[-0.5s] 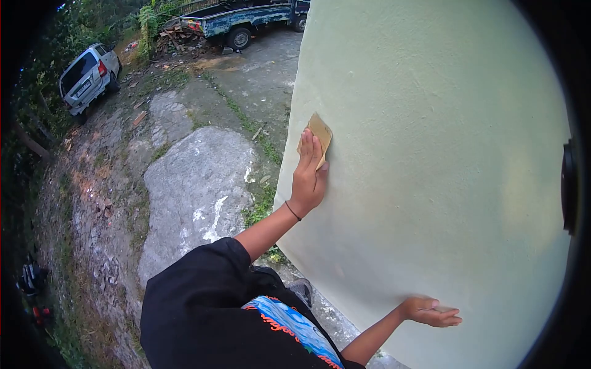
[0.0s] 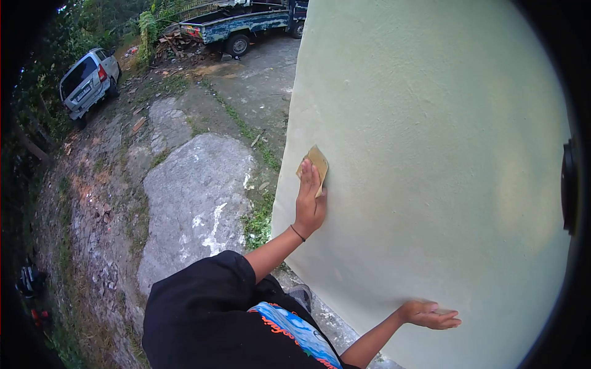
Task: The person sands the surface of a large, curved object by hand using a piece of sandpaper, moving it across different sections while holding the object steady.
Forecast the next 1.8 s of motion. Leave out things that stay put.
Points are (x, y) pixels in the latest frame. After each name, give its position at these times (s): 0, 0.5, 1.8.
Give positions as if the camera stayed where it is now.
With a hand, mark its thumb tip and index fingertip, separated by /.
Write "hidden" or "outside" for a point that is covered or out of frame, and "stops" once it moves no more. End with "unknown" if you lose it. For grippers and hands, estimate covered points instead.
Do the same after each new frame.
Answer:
tan sheet of sandpaper: (314, 166) (344, 99) (342, 111)
left hand: (324, 189)/(318, 164) (352, 139)/(348, 103) (352, 146)/(349, 110)

